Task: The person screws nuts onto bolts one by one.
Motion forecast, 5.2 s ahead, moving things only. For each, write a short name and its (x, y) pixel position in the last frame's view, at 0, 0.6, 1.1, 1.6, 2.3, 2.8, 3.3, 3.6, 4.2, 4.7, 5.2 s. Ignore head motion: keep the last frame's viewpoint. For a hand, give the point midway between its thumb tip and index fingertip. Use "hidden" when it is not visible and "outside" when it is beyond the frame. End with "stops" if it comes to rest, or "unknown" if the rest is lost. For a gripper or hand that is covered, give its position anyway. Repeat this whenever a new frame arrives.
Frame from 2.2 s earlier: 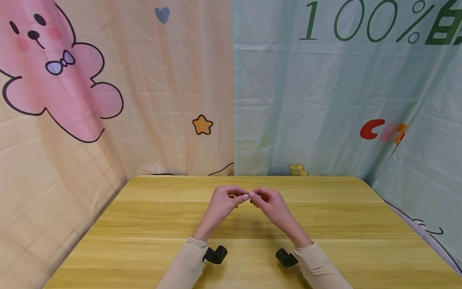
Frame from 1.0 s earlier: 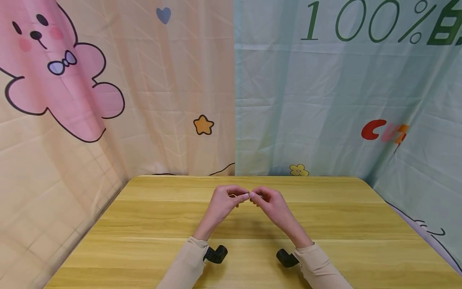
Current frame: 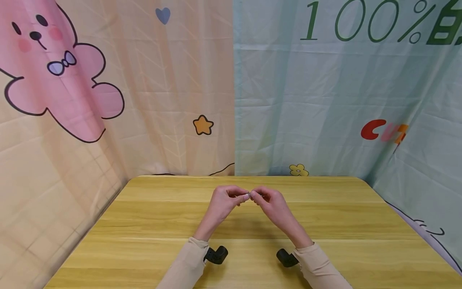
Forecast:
silver metal bolt: (250, 193) (253, 194) (252, 193) (253, 194) (250, 194) (250, 193) (248, 194) (246, 194) (242, 198) (240, 203) (241, 203)
small silver hex nut: (250, 193) (249, 194) (248, 192) (248, 194) (247, 193) (245, 192) (244, 193) (241, 193) (238, 198) (236, 203) (236, 203)
left hand: (248, 196) (247, 195) (246, 195) (247, 195) (246, 195) (244, 194) (242, 194) (240, 194) (236, 199) (234, 204) (234, 204)
right hand: (248, 196) (247, 197) (246, 195) (246, 196) (249, 194) (251, 195) (250, 197) (248, 197) (244, 201) (242, 205) (242, 206)

